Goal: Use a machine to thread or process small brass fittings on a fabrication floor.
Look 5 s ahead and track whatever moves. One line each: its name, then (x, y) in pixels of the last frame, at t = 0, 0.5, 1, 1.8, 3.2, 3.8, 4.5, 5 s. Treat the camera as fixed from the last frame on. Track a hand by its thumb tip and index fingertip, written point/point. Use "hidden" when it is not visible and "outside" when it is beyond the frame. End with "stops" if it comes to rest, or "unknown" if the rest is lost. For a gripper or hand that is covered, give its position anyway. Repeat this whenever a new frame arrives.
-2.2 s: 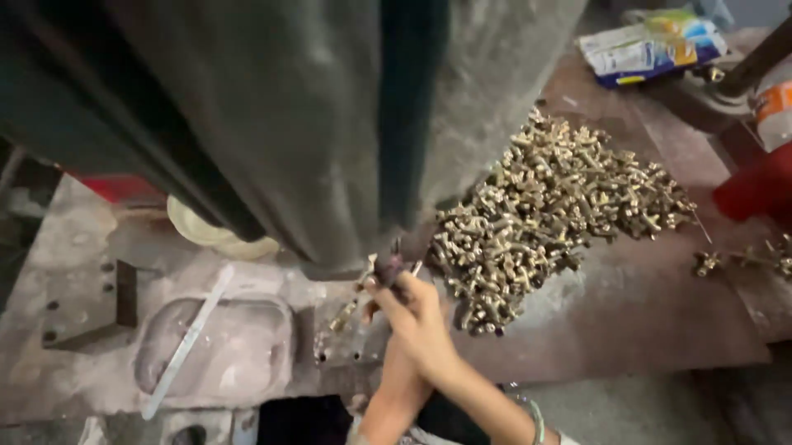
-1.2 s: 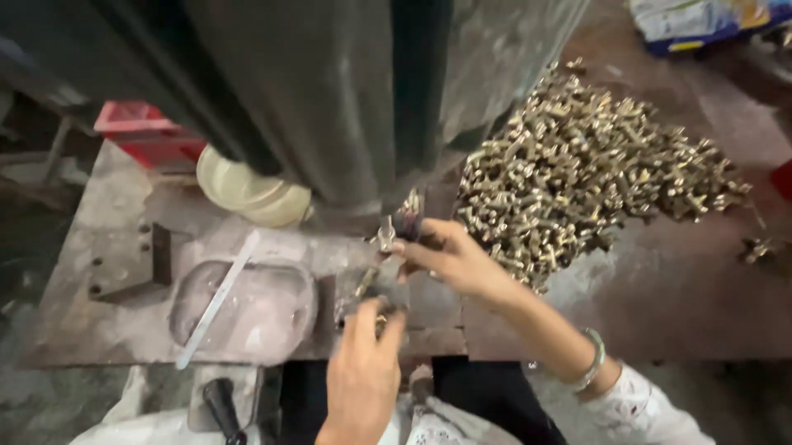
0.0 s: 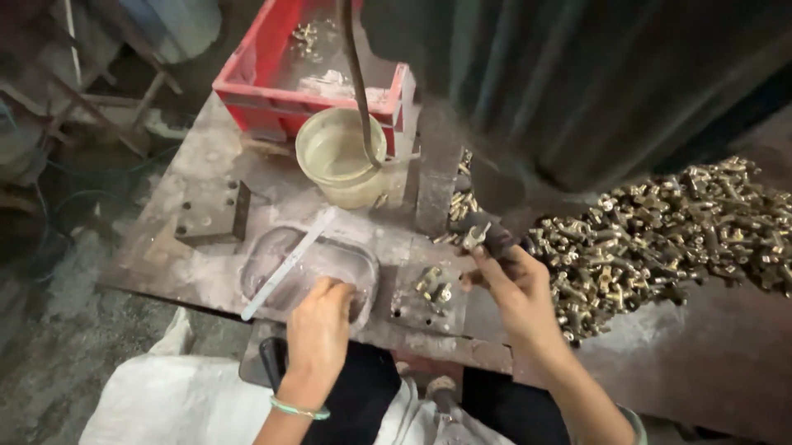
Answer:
brass fitting: (474, 237) (472, 238) (473, 235) hidden (430, 266) stops
brass fitting: (428, 279) (428, 279) (428, 279) (470, 240) hidden hidden hidden hidden
brass fitting: (442, 297) (442, 297) (442, 297) hidden (471, 231) (478, 235) (473, 235) (470, 240)
small brass pin: hidden (390, 315) (414, 311) hidden hidden hidden hidden hidden
left hand: (345, 296)/(350, 283) (394, 329)/(393, 317) (428, 314)/(420, 303) (437, 271)/(421, 248) (355, 220)/(346, 199) (248, 181)/(246, 177) (269, 181)/(272, 179) (302, 111)/(296, 83)

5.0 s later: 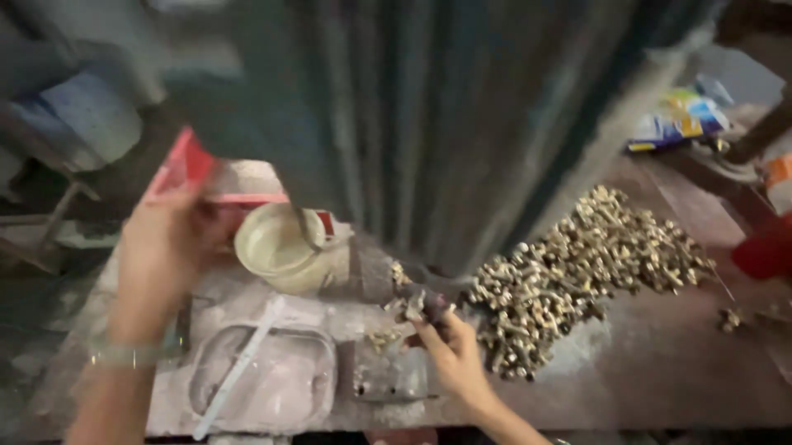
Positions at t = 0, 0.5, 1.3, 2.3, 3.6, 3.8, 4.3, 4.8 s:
brass fitting: (384, 339) (384, 339) (384, 339) (384, 339) (384, 339) (390, 332) (411, 310) (415, 308)
brass fitting: hidden hidden (454, 369) (406, 378) stops
left hand: (232, 221)/(223, 197) (499, 349)/(498, 318) (427, 401)/(438, 368) (302, 400)/(307, 386) (385, 367)/(375, 347) (388, 356)/(390, 331) (411, 349)/(417, 325) (399, 341)/(387, 315)
right hand: (418, 319)/(410, 311) (428, 309)/(421, 299) (428, 317)/(414, 314) (425, 318)/(417, 313) (427, 315)/(417, 310) (428, 320)/(417, 313) (424, 330)/(411, 320) (427, 320)/(416, 305)

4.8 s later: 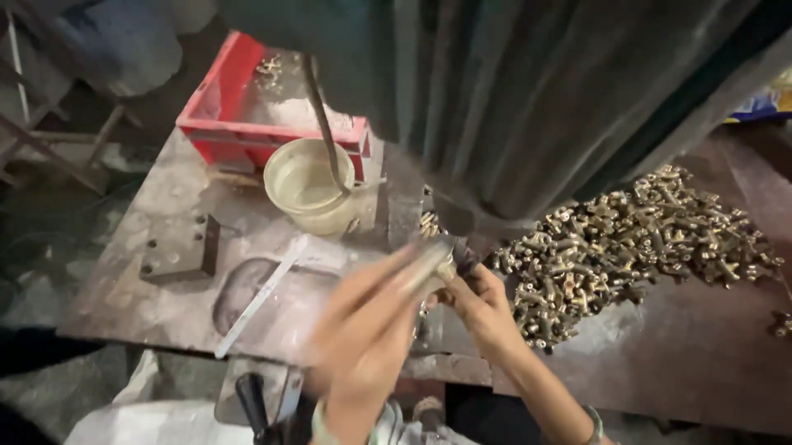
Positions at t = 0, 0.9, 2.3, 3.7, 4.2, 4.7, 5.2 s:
brass fitting: (422, 325) (422, 325) (459, 260) (452, 259) (442, 259) (448, 256) (445, 262)
brass fitting: hidden hidden hidden (452, 330) (423, 319) stops
left hand: (419, 285)/(410, 256) (355, 385)/(365, 369) (480, 348)/(484, 326) (428, 357)/(442, 325) (481, 326)/(487, 309) (330, 327)/(332, 319) (363, 352)/(359, 340)

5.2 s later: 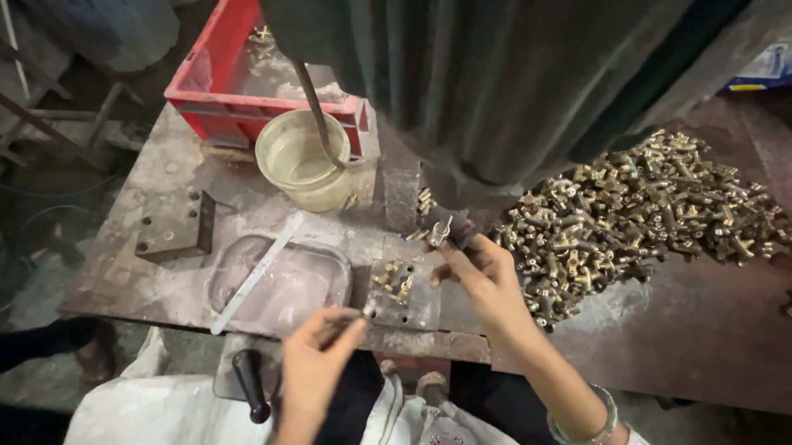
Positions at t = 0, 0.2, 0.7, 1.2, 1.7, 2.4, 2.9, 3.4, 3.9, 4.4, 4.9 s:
dark fitting holder: (459, 231) (458, 227) (460, 227) (461, 226) (459, 230) (448, 335) (434, 276) (461, 237) (463, 234) (460, 223) (454, 231)
brass fitting: (386, 276) (386, 276) (386, 271) (382, 283) (400, 267) hidden hidden hidden hidden hidden hidden
brass fitting: (439, 232) (438, 227) (439, 228) (441, 226) (438, 231) (394, 280) stops
brass fitting: (403, 288) (403, 288) (403, 288) (403, 288) (403, 288) (403, 288) (412, 278) (450, 227) (469, 220) (464, 231) (454, 240)
brass fitting: hidden hidden hidden hidden hidden hidden hidden hidden hidden (487, 335) (439, 311)
small brass pin: (350, 320) (391, 311) hidden hidden hidden hidden hidden hidden hidden hidden hidden
left hand: (357, 323)/(353, 312) (387, 325)/(380, 313) (393, 291)/(377, 277) (389, 299)/(381, 275) (394, 284)/(381, 254) (414, 348)/(411, 325) (399, 292)/(391, 265) (435, 256)/(432, 231) (520, 312)/(504, 301) (464, 346)/(471, 318) (433, 322)/(439, 293)
right hand: (446, 247)/(435, 243) (445, 245)/(434, 238) (446, 243)/(434, 241) (447, 245)/(437, 241) (444, 250)/(434, 246) (447, 360)/(449, 341) (444, 295)/(434, 275) (448, 255)/(439, 243) (445, 246)/(436, 238) (452, 243)/(439, 242) (448, 243)/(433, 238)

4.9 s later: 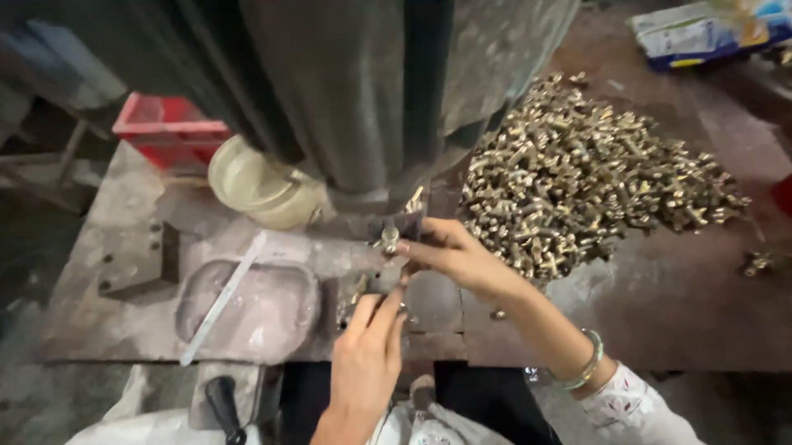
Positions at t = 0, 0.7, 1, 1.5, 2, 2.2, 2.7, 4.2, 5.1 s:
brass fitting: (359, 290) (359, 290) (359, 290) (359, 290) (359, 290) (359, 290) (359, 290) (359, 290) (369, 309)
brass fitting: (401, 309) (406, 300) (397, 300) (385, 300) stops
small brass pin: hidden hidden hidden hidden (391, 339) (396, 334) (340, 323) (371, 321) hidden
left hand: (398, 320)/(400, 291) (392, 334)/(404, 302) (388, 318)/(383, 291) (457, 308)/(463, 292) (398, 346)/(395, 329) (394, 344)/(390, 326) (337, 332)/(332, 316) (375, 335)/(368, 323) (364, 318)/(353, 296)

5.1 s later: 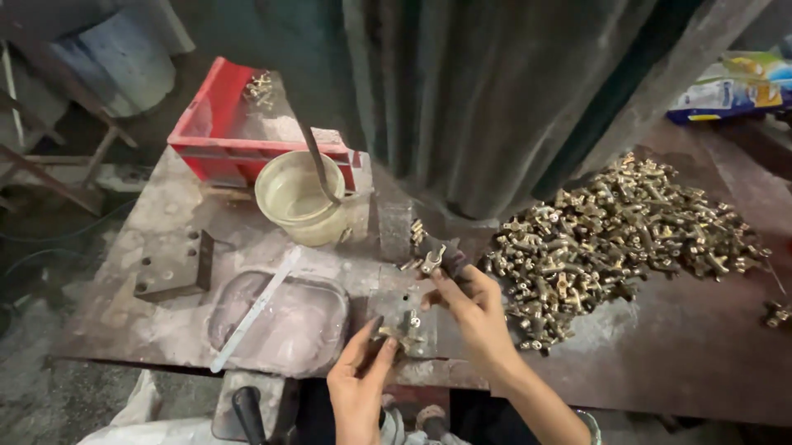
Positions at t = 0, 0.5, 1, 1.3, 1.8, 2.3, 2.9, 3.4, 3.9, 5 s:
dark fitting holder: (453, 261) (449, 306) (432, 307) (422, 308) (459, 269) (450, 263) (448, 257) (443, 260) (455, 257) (452, 264)
brass fitting: (432, 261) (427, 307) (395, 308) stops
brass fitting: (415, 326) (415, 326) (415, 326) (397, 311) (439, 265) (425, 259) (427, 265) (421, 264) (436, 255) (433, 263)
brass fitting: hidden hidden hidden hidden hidden hidden hidden (450, 330) (408, 325) (408, 325)
left hand: (391, 344)/(380, 321) (405, 317)/(412, 291) (332, 333)/(326, 310) (381, 316)/(368, 291) (441, 283)/(434, 262) (507, 313)/(507, 291) (443, 359)/(451, 334) (446, 342)/(451, 318) (309, 340)/(314, 329) (402, 356)/(394, 347)
right hand: (437, 277)/(426, 273) (439, 316)/(432, 303) (460, 387)/(452, 372) (435, 330)/(427, 311) (444, 288)/(435, 281) (436, 278)/(432, 273) (442, 277)/(429, 274) (436, 279)/(420, 264) (442, 271)/(432, 268) (438, 278)/(426, 270)

